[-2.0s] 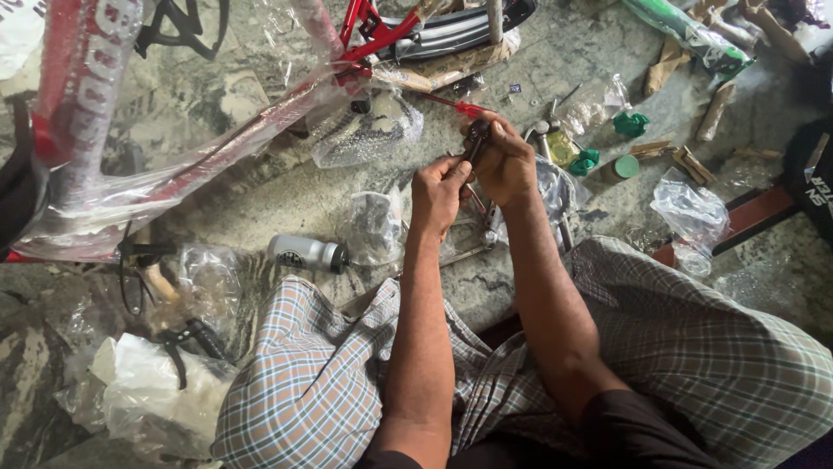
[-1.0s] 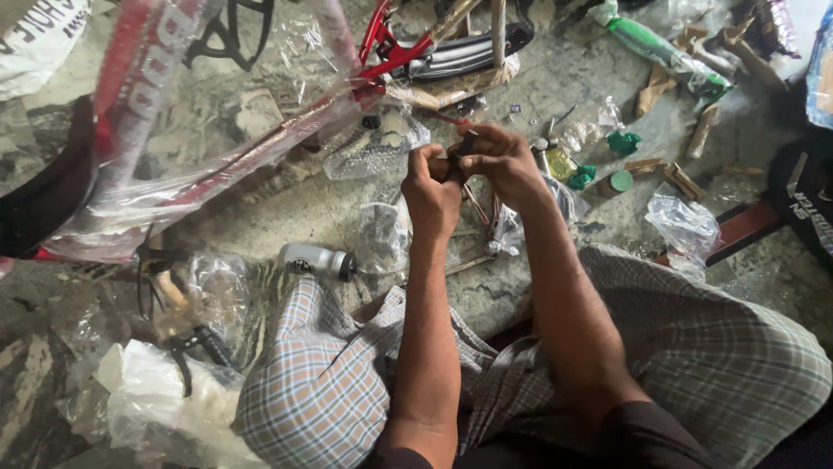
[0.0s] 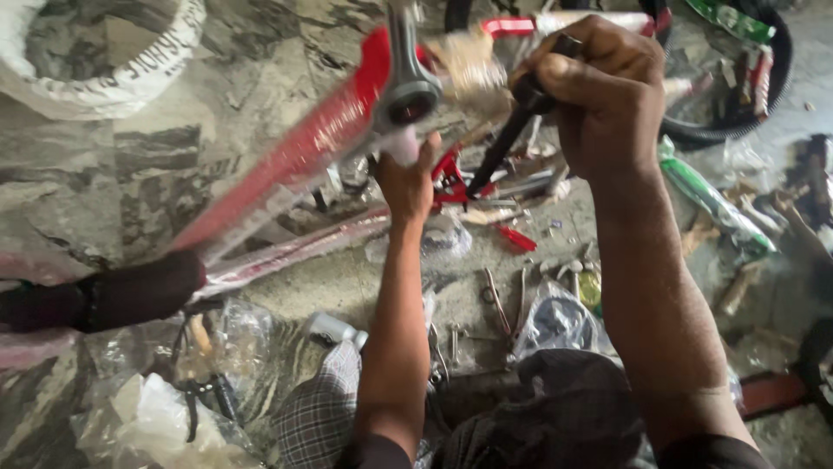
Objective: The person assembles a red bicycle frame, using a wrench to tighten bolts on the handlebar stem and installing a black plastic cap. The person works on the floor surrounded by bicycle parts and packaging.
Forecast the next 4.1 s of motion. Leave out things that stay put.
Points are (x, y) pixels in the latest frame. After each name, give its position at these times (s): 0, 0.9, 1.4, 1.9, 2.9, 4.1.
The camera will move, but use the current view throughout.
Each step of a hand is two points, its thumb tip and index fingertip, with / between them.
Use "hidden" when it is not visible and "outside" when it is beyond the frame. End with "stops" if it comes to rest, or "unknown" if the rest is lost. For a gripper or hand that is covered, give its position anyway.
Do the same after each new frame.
black bottom bracket axle: (517, 120) (389, 40) (386, 53) (381, 56) (391, 83) (397, 104)
left hand: (435, 139)/(414, 132) (424, 214)/(404, 199) (394, 155)/(344, 91) (403, 144)/(341, 84) (414, 149)/(344, 87) (370, 95)/(357, 50)
right hand: (554, 63)/(563, 83) outside outside/(380, 9) (363, 9)/(370, 27) (369, 39)/(358, 44) (379, 54)/(349, 53)

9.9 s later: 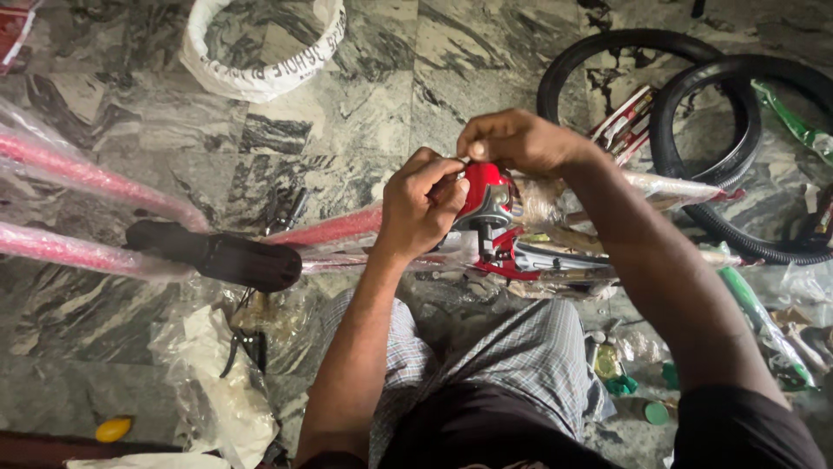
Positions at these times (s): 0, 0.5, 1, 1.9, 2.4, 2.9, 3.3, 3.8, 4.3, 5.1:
black bottom bracket axle: (483, 203) (480, 198) (483, 203) (482, 211) (475, 219) (475, 241) (478, 247) hidden hidden (475, 230)
left hand: (463, 182)/(460, 166) (460, 182)/(459, 167) (464, 185)/(463, 169) (461, 192)/(458, 176) (452, 169)/(484, 162) (471, 208)/(482, 193) (463, 210)/(475, 210) (458, 209)/(462, 201) (474, 207)/(479, 203) (514, 181)/(480, 175)
right hand: (470, 151)/(462, 158) (476, 154)/(455, 152) (465, 153)/(466, 171) (471, 166)/(457, 171) (504, 98)/(490, 115) (485, 127)/(485, 127) stops

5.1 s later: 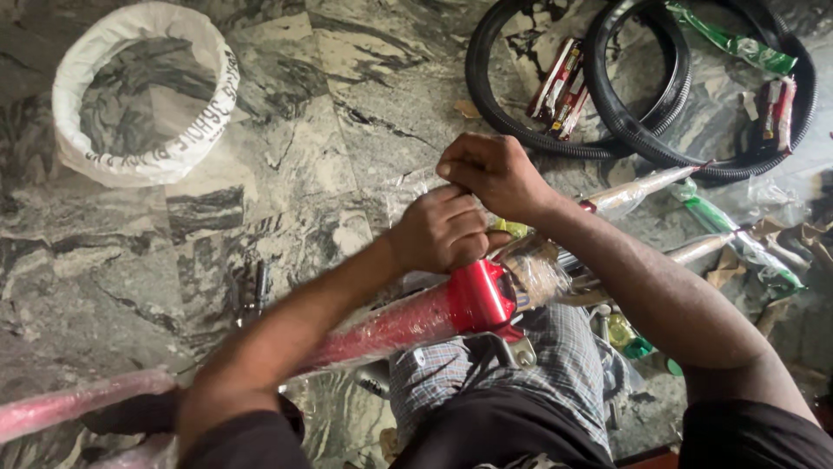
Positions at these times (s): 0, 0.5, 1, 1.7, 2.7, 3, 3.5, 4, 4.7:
black bottom bracket axle: (484, 300) (485, 299) (485, 296) (480, 302) (481, 290) (481, 287) (479, 291) (474, 285) (476, 283)
left hand: (510, 240)/(470, 243) (509, 243)/(473, 241) (495, 251)/(473, 243) (475, 262)/(463, 250) (475, 236)/(461, 235) (477, 244)/(463, 234) (469, 242)/(461, 237) (482, 227)/(479, 227) (459, 232)/(465, 232)
right hand: (447, 173)/(448, 170) (446, 170)/(448, 169) (451, 163)/(450, 163) (444, 173)/(444, 172) (498, 259)/(497, 242) (507, 287)/(496, 237) (508, 294)/(495, 253) (507, 258)/(508, 236) (508, 245)/(507, 230)

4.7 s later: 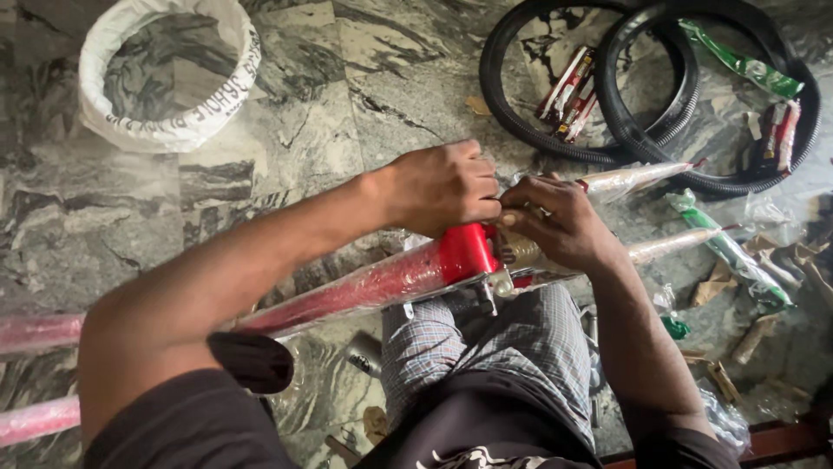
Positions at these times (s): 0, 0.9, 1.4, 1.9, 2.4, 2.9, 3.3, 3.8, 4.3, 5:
black bottom bracket axle: (471, 257) (474, 272) (477, 293) (484, 289) (479, 286) (476, 295) (482, 290) (482, 288) (441, 248) (441, 248)
left hand: (460, 207)/(465, 207) (402, 219)/(396, 190) (387, 229)/(383, 220) (403, 217)/(396, 212) (411, 219)/(402, 213) (411, 232)/(409, 210) (415, 236)/(417, 213) (420, 234)/(420, 213) (396, 219)/(397, 210) (513, 331)/(525, 325)
right hand: (504, 218)/(505, 206) (467, 226)/(430, 224) (480, 251)/(476, 239) (485, 244)/(477, 233) (478, 247)/(466, 238) (470, 246)/(470, 235) (453, 240)/(452, 234) (442, 252)/(439, 240) (478, 226)/(472, 206) (520, 254)/(543, 240)

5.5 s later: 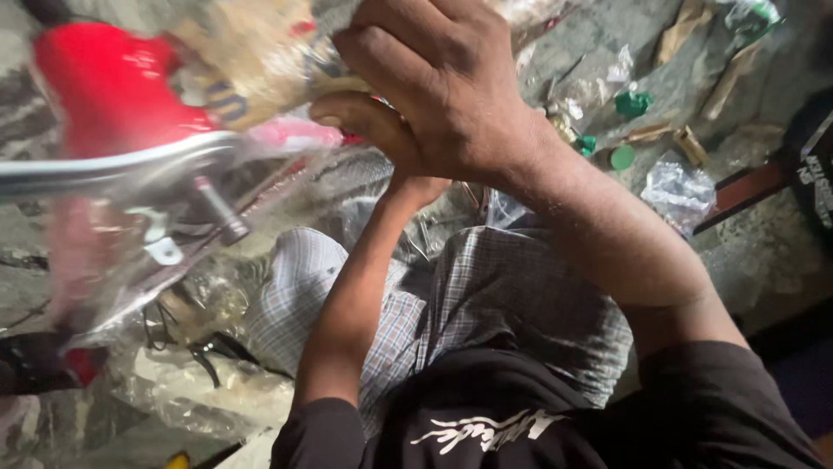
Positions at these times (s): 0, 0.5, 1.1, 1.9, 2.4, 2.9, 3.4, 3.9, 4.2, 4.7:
red-handled slip-joint pliers: hidden hidden hidden (414, 202) (355, 165) (330, 124) (331, 106) (344, 118) (403, 170) outside
left hand: (466, 145)/(461, 124) (491, 191)/(487, 155) (500, 183)/(500, 158) (391, 225)/(394, 203) (331, 218)/(328, 173) (331, 177)/(342, 145) (334, 158)/(345, 130) (337, 150)/(327, 113) (317, 194)/(289, 142) outside
right hand: (348, 122)/(361, 59) (346, 73)/outside (344, 47)/outside (370, 128)/(346, 72) (398, 151)/(380, 96) (385, 154)/(381, 148) (393, 145)/(373, 128) (380, 163)/(357, 116) (405, 209)/(387, 198) unknown

